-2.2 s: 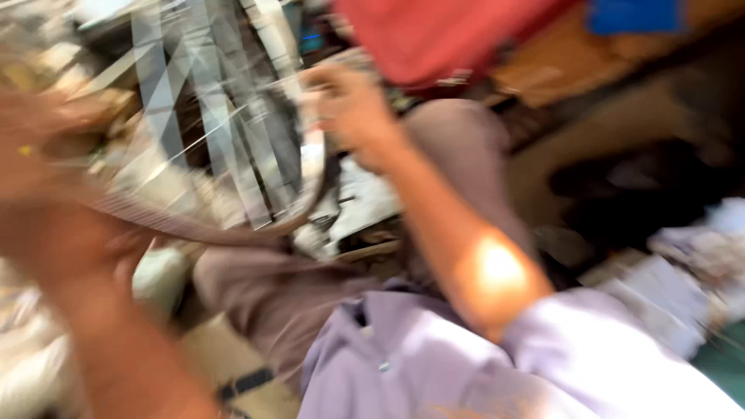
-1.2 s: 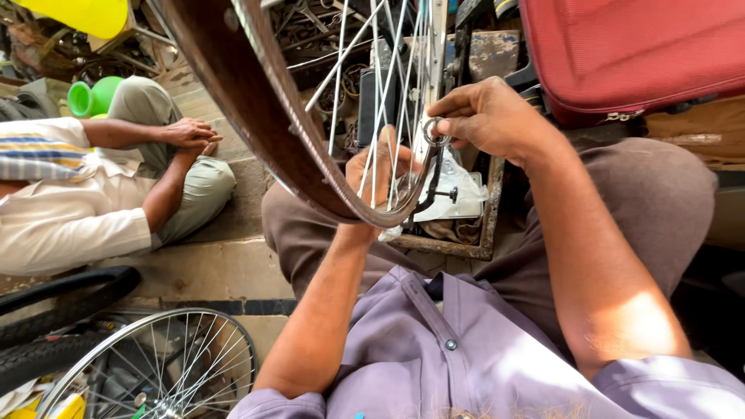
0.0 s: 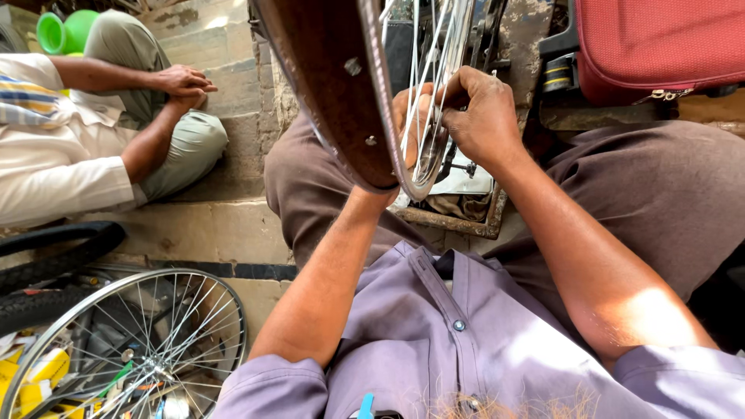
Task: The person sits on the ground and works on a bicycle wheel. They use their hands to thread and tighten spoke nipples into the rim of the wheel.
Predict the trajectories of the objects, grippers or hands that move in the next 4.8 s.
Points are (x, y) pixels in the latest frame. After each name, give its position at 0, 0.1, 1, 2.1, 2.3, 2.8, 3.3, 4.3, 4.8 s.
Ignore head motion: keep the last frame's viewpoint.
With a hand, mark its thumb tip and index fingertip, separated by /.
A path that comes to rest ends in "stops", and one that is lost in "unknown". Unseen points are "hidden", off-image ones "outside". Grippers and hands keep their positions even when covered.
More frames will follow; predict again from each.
round metal spoke wrench: hidden hidden (452, 104) hidden hidden (442, 127) (432, 129) (436, 128) (452, 103)
left hand: (426, 103)/(433, 89) (427, 103)/(436, 90) (421, 123)/(422, 103) (423, 111)/(424, 102) (425, 106)/(422, 96) (426, 109)/(432, 93) (422, 105)/(426, 99) (425, 112)/(428, 98) (416, 117)/(421, 93)
right hand: (440, 108)/(446, 102) (439, 111)/(444, 104) (455, 101)/(442, 82) (434, 118)/(433, 102) (433, 105)/(428, 88) (446, 132)/(426, 107) (432, 137)/(422, 120) (443, 130)/(438, 112) (458, 99)/(458, 83)

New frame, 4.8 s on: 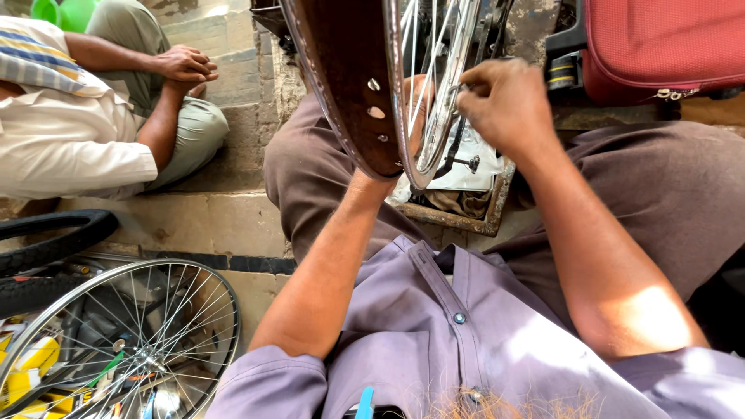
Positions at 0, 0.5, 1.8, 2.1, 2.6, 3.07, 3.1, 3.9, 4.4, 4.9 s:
round metal spoke wrench: (458, 95) hidden (446, 120) (445, 84) (435, 126) (437, 118) (437, 118) (440, 106) stops
left hand: (421, 108)/(426, 85) (416, 104)/(416, 95) (428, 99)/(425, 96) (411, 90)/(413, 78) (425, 95)/(424, 114) (424, 119)/(433, 106) (427, 119)/(436, 113) (419, 124)/(418, 115) (418, 118)/(422, 107) (415, 128)/(417, 113)
right hand: (464, 92)/(464, 75) (440, 111)/(431, 96) (448, 127)/(438, 109) (457, 92)/(449, 71) (437, 124)/(434, 105) (449, 118)/(451, 100) (450, 122)/(453, 106) (435, 105)/(441, 99) (447, 111)/(429, 96) (440, 105)/(439, 91)

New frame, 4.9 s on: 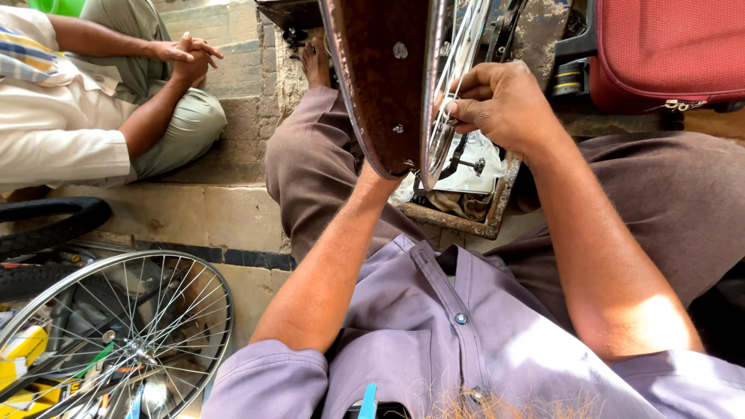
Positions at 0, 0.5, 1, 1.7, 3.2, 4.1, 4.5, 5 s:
bicycle wheel with rusty rim: (407, 79) (403, 80) (391, 78) (389, 81) (403, 61) (393, 65) (403, 62) (397, 64)
left hand: (423, 127)/(425, 112) (426, 117)/(428, 104) (422, 115)/(423, 86) (439, 101)/(434, 83) (428, 120)/(429, 92) (423, 101)/(429, 103) (426, 112)/(435, 112) (420, 111)/(420, 81)
right hand: (450, 105)/(449, 91) (446, 123)/(438, 102) (463, 107)/(461, 85) (439, 126)/(437, 106) (453, 121)/(451, 103) (444, 135)/(435, 105) (444, 125)/(451, 104) (445, 102)/(443, 82)

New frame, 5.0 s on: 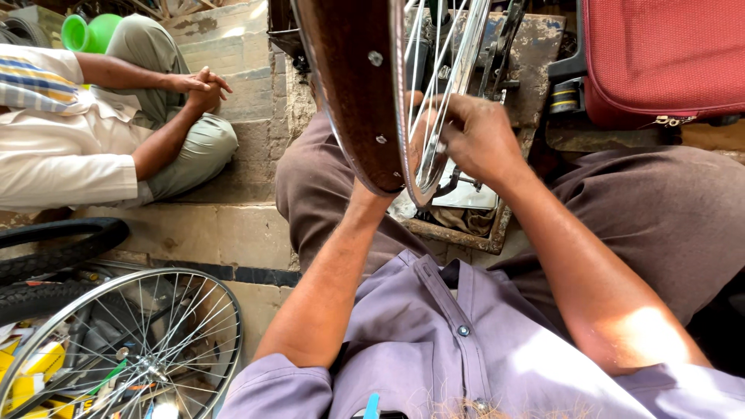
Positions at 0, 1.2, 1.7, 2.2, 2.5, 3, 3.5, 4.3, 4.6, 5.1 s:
bicycle wheel with rusty rim: (392, 88) (395, 92) (393, 94) (392, 101) (389, 102) (377, 95) (376, 97) (393, 92) (379, 94) (380, 95)
round metal spoke wrench: hidden (441, 138) (439, 138) (438, 137) (440, 118) (431, 132) (435, 133) (442, 134) (431, 145) (462, 103)
left hand: (415, 131)/(415, 103) (416, 137)/(421, 131) (426, 129)/(424, 118) (416, 139)/(424, 121) (413, 130)/(418, 109) (415, 117)/(427, 120) (416, 124)/(428, 104) (411, 131)/(417, 103) (433, 117)/(438, 109) (416, 113)/(417, 119)
right hand: (439, 122)/(437, 103) (446, 141)/(441, 126) (437, 147)/(432, 129) (442, 155)/(437, 131) (447, 126)/(444, 110) (428, 141)/(430, 122) (431, 135)/(429, 119) (445, 130)/(441, 110) (431, 150)/(435, 131) (457, 108)/(460, 93)

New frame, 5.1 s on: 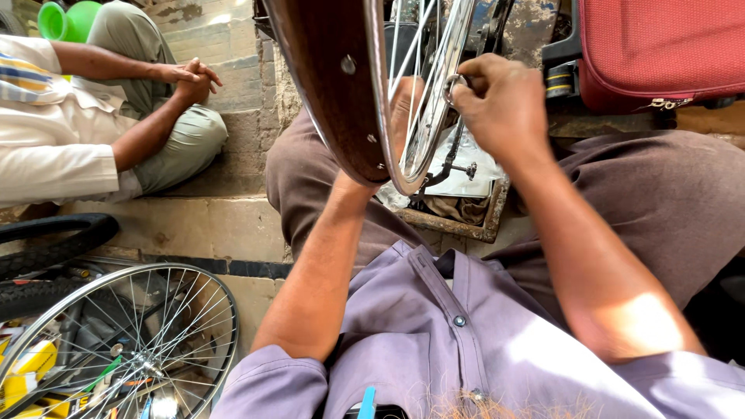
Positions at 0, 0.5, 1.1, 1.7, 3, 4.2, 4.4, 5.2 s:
bicycle wheel with rusty rim: (372, 81) (374, 80) (394, 82) (402, 77) (428, 68) (462, 24) (459, 24) (485, 20)
round metal spoke wrench: (456, 88) (444, 106) (430, 127) (451, 99) hidden hidden hidden hidden
left hand: (409, 100)/(411, 106) (414, 107)/(422, 115) (408, 132)/(410, 108) (410, 137)/(401, 106) (419, 118)/(406, 95) (422, 92)/(419, 79) (412, 79)/(435, 79) (421, 100)/(424, 100)
right hand: (451, 94)/(455, 79) (428, 132)/(422, 111) (434, 131)/(435, 120) (442, 102)/(438, 94) (421, 136)/(419, 123) (434, 124)/(436, 110) (430, 110)/(431, 101) (436, 127)/(436, 116)

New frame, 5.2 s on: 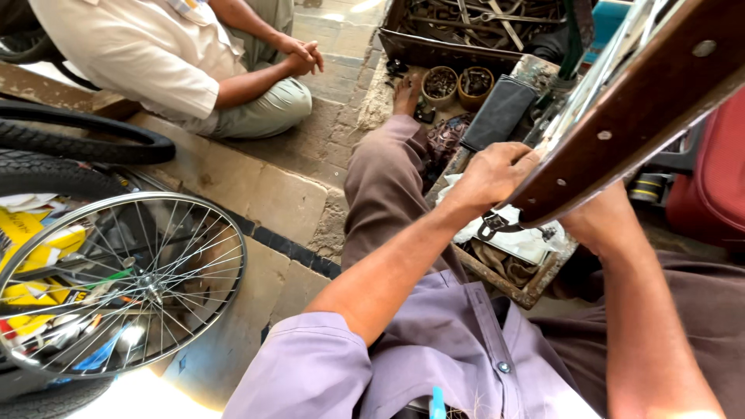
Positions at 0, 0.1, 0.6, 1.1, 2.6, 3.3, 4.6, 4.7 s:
bicycle wheel with rusty rim: (629, 111) (628, 110) (616, 118) (555, 113) (548, 130) (525, 123) (534, 134) (524, 132)
round metal spoke wrench: hidden hidden hidden (567, 158) hidden (536, 177) hidden hidden
left hand: (538, 154)/(534, 156) (534, 153)/(529, 152) (527, 174)/(515, 164) (531, 156)/(537, 152) (527, 180)/(525, 167) (511, 168)/(520, 151) (523, 192)/(530, 178) (516, 181)/(523, 164)
right hand: (543, 183)/(546, 174) (540, 184)/(542, 175) (542, 189)/(543, 182) (565, 159)/(566, 154) (526, 194)/(526, 171) (544, 177)/(536, 159) (535, 177)/(537, 173) (535, 185)/(539, 182)

